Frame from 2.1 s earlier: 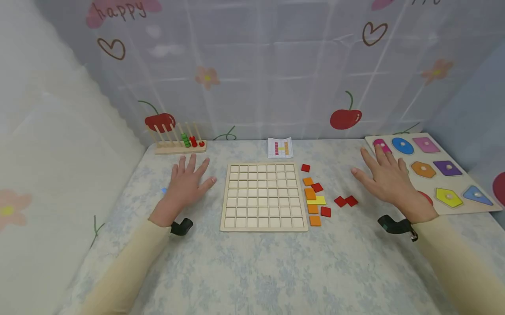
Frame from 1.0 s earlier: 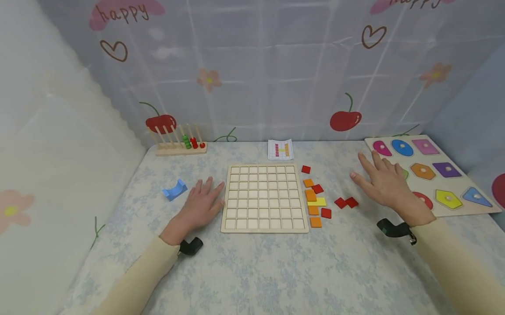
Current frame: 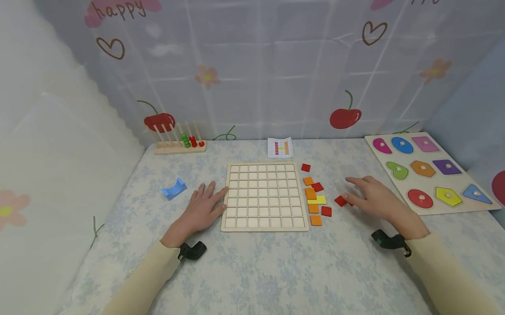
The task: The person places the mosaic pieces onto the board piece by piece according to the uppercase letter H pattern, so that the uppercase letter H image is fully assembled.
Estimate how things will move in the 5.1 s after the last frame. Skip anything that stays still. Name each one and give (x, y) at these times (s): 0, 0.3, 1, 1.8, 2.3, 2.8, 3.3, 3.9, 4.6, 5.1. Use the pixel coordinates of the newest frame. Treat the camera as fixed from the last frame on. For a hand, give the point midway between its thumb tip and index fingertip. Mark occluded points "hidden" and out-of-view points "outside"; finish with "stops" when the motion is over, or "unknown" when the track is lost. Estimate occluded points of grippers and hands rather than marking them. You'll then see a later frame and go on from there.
red square mosaic tile: (351, 199) (350, 198) (352, 199) (353, 199) (353, 199) (353, 198) (352, 198) (352, 196) (322, 183) (279, 175)
right hand: (346, 190) (348, 196) (350, 202) (351, 202) (351, 201) (353, 201) (353, 200) (352, 200) (322, 186) (279, 179)

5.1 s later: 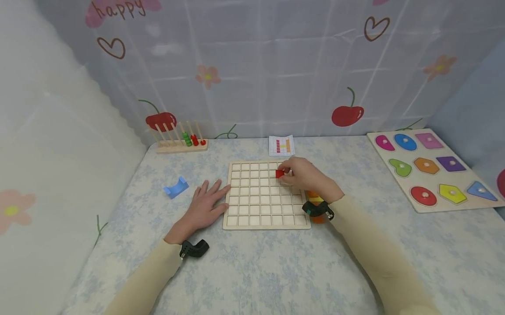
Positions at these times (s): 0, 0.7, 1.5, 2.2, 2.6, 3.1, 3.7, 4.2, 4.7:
red square mosaic tile: (280, 173) (257, 171) stops
right hand: (281, 177) (259, 172) (257, 173) (257, 173) (256, 173) (257, 173) (270, 166) (291, 160) (304, 162)

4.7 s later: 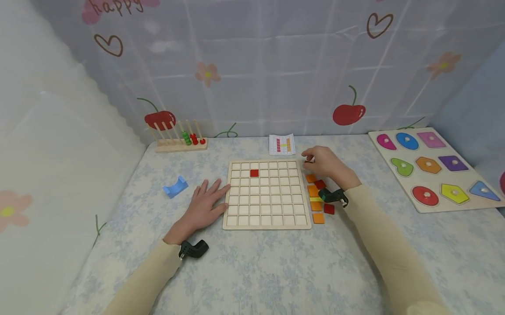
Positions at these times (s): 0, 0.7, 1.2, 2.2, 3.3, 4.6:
red square mosaic tile: (308, 162) (307, 164) (308, 164) (309, 165) (309, 165) (269, 174)
right hand: (304, 161) (309, 162) (308, 164) (309, 167) (310, 166) (270, 176)

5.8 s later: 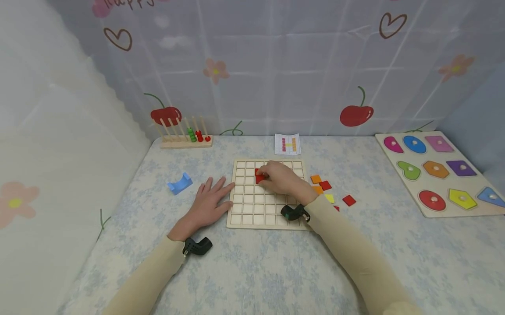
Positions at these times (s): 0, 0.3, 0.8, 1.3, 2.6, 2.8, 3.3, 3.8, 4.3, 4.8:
right hand: (261, 180) (260, 181) (261, 181) (261, 181) (286, 176) (295, 178) (317, 178) (337, 189) (349, 201) (351, 204)

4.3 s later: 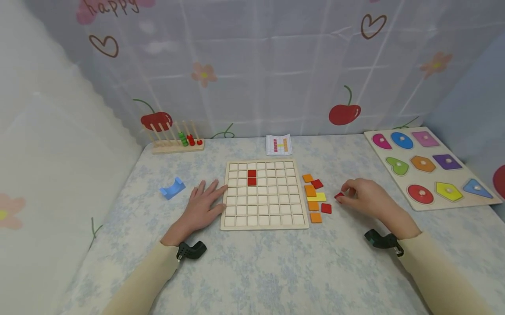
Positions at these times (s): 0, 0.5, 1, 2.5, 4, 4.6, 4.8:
red square mosaic tile: (340, 195) (341, 197) (340, 196) (342, 197) (339, 195) (299, 190) (286, 190)
right hand: (341, 198) (342, 201) (342, 198) (341, 200) (339, 199) (301, 193) (287, 194)

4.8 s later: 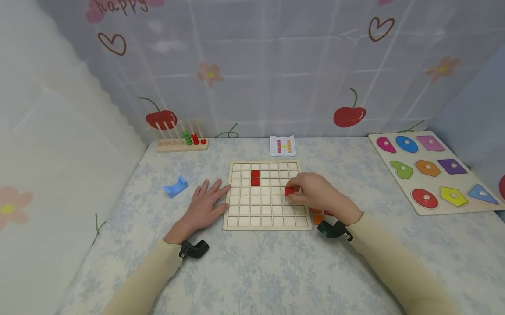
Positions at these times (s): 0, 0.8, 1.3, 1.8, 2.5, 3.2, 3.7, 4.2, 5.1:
red square mosaic tile: (290, 191) (260, 190) (255, 189) stops
right hand: (290, 195) (260, 193) (256, 191) (255, 190) (257, 193) stops

